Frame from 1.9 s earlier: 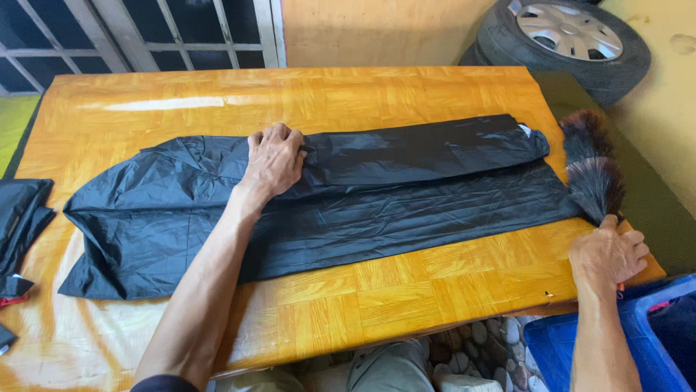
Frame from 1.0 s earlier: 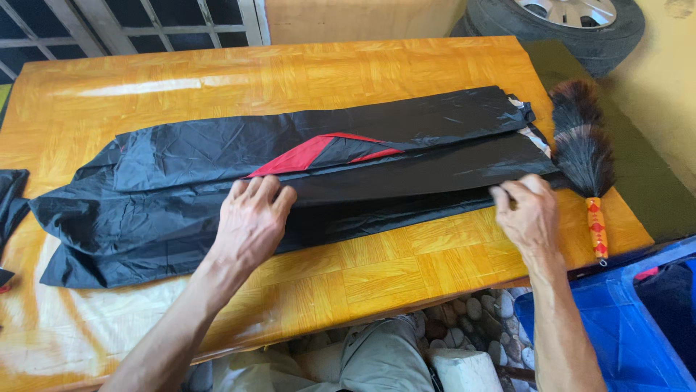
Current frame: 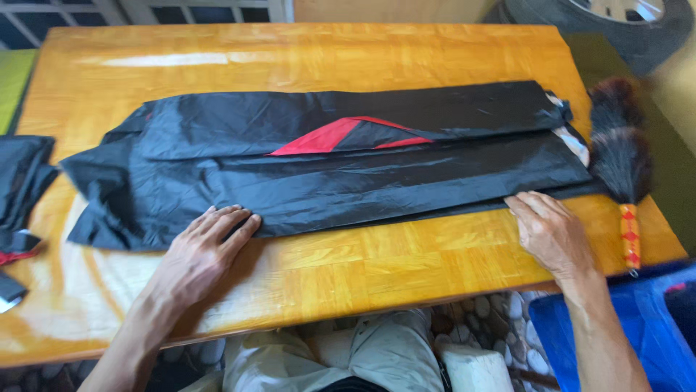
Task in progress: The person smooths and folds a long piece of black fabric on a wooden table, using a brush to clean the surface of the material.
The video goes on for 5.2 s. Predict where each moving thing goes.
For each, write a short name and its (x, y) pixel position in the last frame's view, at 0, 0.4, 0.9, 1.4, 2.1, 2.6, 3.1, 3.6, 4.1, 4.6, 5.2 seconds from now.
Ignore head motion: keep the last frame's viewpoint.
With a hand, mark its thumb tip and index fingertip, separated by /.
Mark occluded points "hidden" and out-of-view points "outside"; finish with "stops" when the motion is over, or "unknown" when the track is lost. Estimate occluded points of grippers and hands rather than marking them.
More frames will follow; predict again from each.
long black fabric cover with red panels: (321, 169) (315, 171) (318, 168) (306, 165) (311, 166) (305, 164) (303, 168) (308, 168) (319, 168) stops
left hand: (237, 249)/(255, 221) (246, 253)/(250, 225) (357, 223)/(348, 205) (358, 224)/(338, 202) (365, 223)/(358, 181) (367, 228)/(357, 181) (366, 228)/(357, 181) (365, 228)/(355, 181) (364, 228)/(356, 181) (362, 213)/(341, 165) (317, 178)/(300, 143)
right hand: (520, 217)/(507, 202) (501, 211)/(505, 214) (453, 130)/(441, 103) (470, 147)/(463, 140) (458, 158)/(487, 138) (417, 179)/(411, 168) (419, 179)/(414, 169) (415, 111)/(411, 105) (388, 108)/(382, 96) (405, 127)/(405, 130) (389, 150)/(398, 135)

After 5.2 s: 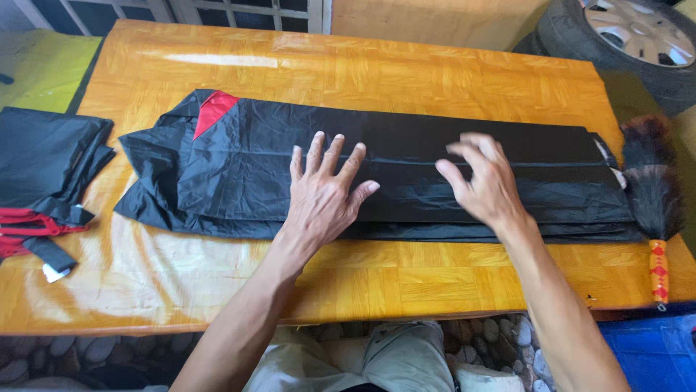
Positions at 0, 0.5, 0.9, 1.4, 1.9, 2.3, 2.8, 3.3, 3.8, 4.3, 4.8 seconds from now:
long black fabric cover with red panels: (370, 176) (381, 185) (372, 183) (360, 180) (347, 175) (345, 172) (340, 168) (334, 170) (336, 173) (338, 175) (343, 174)
left hand: (375, 185)/(361, 150) (356, 173)/(321, 140) (316, 154)/(280, 117) (274, 137)/(260, 116) (241, 143)/(233, 116) (242, 111)/(233, 97) (235, 107)/(202, 88) (265, 187)/(215, 138) (263, 191)/(209, 144) (255, 128)/(239, 103) (246, 117)/(220, 100)
right hand: (439, 166)/(448, 152) (385, 187)/(398, 148) (383, 189)/(396, 147) (274, 138)/(282, 107) (239, 127)/(238, 111) (233, 148)/(235, 113) (224, 154)/(232, 112) (220, 147)/(230, 110) (225, 164)/(231, 125) (207, 183)/(221, 123) (200, 186)/(227, 127)

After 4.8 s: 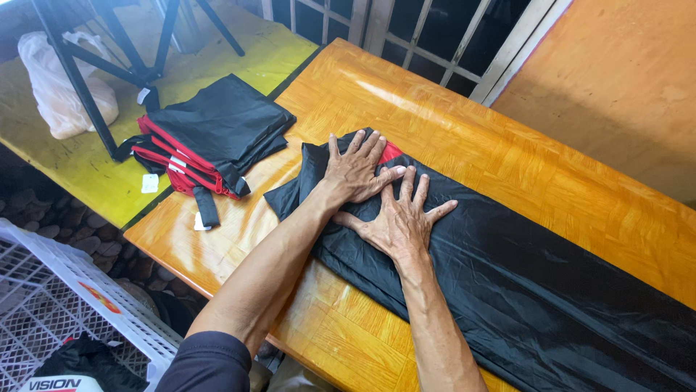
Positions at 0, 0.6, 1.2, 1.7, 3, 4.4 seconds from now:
left hand: (404, 170)/(385, 141) (355, 161)/(341, 135) (314, 165)/(302, 157) (373, 188)/(381, 161) (399, 167)/(405, 155) (381, 164)/(378, 139)
right hand: (338, 217)/(384, 173) (336, 219)/(385, 171) (335, 220)/(384, 170) (341, 224)/(384, 171) (321, 231)/(371, 184) (335, 212)/(386, 164)

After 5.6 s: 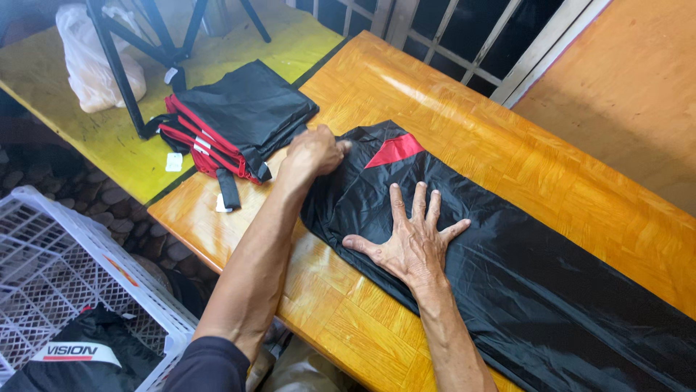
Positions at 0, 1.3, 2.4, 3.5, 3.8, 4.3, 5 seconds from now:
long black fabric cover with red panels: (495, 274) (496, 285) (502, 291) (498, 285) (498, 291) (495, 284) (488, 276)
left hand: (352, 146)/(325, 139) (307, 171)/(304, 160) (328, 141)/(327, 132) (371, 219)/(366, 183) (369, 219)/(344, 175) (394, 202)/(395, 170) (420, 173)/(418, 147)

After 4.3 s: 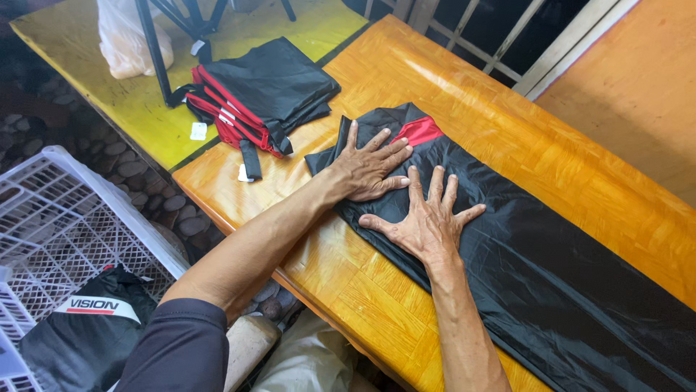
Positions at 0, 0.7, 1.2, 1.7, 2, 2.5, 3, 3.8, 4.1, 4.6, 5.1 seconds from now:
long black fabric cover with red panels: (506, 267) (499, 258) (503, 267) (512, 266) (507, 264) (503, 266) (507, 263) (506, 262) (498, 263) (492, 265) (499, 266)
left hand: (409, 184)/(412, 152) (437, 156)/(435, 131) (435, 160)/(440, 135) (457, 172)/(470, 144) (494, 211)/(494, 183) (492, 217)/(490, 180) (492, 239)/(491, 181) (514, 238)/(515, 183) (512, 237)/(513, 182) (508, 238)/(503, 178) (482, 201)/(490, 173)
right hand: (362, 220)/(412, 170) (358, 220)/(411, 164) (375, 225)/(411, 189) (438, 214)/(483, 184) (444, 225)/(489, 185) (467, 222)/(502, 191) (514, 226)/(548, 213) (610, 283)/(643, 281) (692, 331)/outside (681, 319)/(686, 332) (479, 187)/(494, 174)

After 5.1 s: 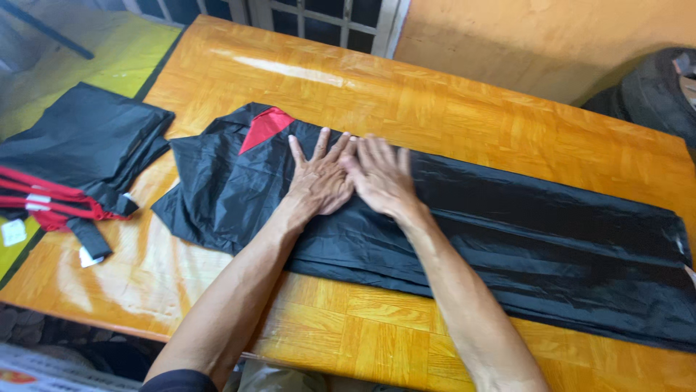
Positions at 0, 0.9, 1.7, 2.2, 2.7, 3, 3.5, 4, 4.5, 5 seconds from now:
long black fabric cover with red panels: (397, 223) (380, 220) (381, 220) (378, 222) (397, 222) (403, 223) (397, 220) (388, 220) (391, 220) (395, 229)
left hand: (356, 173)/(355, 141) (340, 170)/(312, 131) (327, 169)/(306, 129) (336, 179)/(329, 143) (357, 214)/(342, 177) (397, 213)/(383, 176) (437, 209)/(440, 170) (449, 210)/(442, 170) (459, 221)/(452, 175) (460, 223)/(451, 176)
right hand: (349, 160)/(362, 140) (359, 165)/(385, 144) (332, 179)/(354, 152) (333, 210)/(343, 180) (422, 242)/(438, 212) (444, 244)/(462, 217) (430, 200)/(442, 177) (489, 189)/(510, 178) (584, 203)/(622, 205) (554, 257)/(578, 235)

